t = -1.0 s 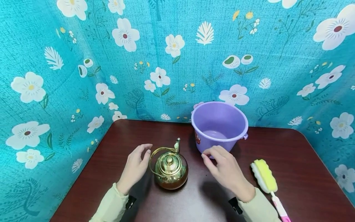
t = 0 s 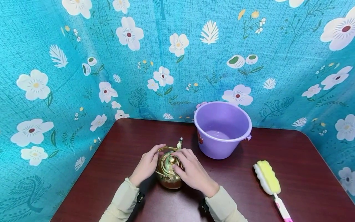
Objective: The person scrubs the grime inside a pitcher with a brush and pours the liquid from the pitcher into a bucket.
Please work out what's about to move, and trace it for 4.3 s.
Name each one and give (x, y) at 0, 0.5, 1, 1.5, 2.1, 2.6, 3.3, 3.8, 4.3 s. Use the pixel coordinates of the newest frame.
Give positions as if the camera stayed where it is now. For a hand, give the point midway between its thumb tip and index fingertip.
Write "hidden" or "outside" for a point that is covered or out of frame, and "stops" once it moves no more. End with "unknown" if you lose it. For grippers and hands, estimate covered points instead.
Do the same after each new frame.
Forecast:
gold teapot lid with knob: (171, 163) (171, 162) (171, 162) (171, 162) (172, 162) (172, 161) (174, 160) (177, 161) (180, 161)
right hand: (175, 161) (174, 160) (174, 160) (173, 160) (174, 159) (175, 159) (178, 157) (181, 158) (184, 159)

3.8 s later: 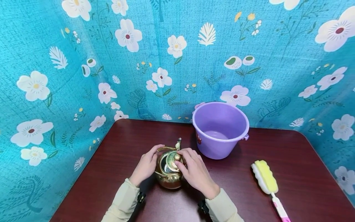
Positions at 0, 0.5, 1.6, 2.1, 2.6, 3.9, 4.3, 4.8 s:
gold teapot lid with knob: (175, 160) (181, 161) (189, 163) (192, 163) (196, 165) (204, 169) (204, 173) (203, 176)
right hand: (179, 158) (182, 159) (190, 160) (193, 160) (196, 161) (203, 165) (204, 170) (205, 173)

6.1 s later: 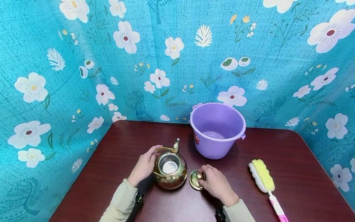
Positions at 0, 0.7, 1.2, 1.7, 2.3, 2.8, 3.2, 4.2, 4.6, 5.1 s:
round metal tea strainer: (170, 165) (170, 165) (170, 165) (170, 165) (169, 165) (169, 165) (169, 164) (170, 161) (173, 160) (177, 160)
right hand: (203, 178) (203, 175) (199, 167) (186, 161) (179, 160) (180, 160) (179, 161) (181, 155) (184, 154) (189, 153)

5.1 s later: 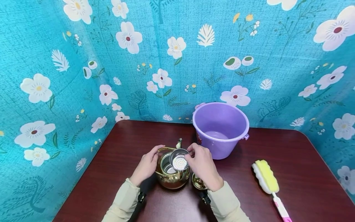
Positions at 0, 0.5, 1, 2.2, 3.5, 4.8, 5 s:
round metal tea strainer: (180, 160) (186, 160) (190, 160) (205, 165) (226, 172) (231, 178) (232, 179)
right hand: (191, 153) (197, 154) (202, 154) (218, 159) (238, 168) (243, 173) (243, 174)

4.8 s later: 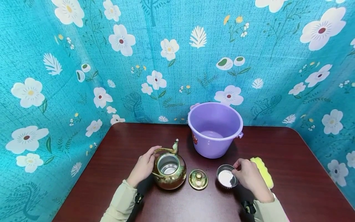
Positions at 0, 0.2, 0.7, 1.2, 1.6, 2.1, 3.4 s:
round metal tea strainer: (227, 176) (227, 177) (228, 179) (227, 182) stops
right hand: (238, 171) (238, 171) (239, 173) (238, 175) (239, 177) (239, 177) (253, 175)

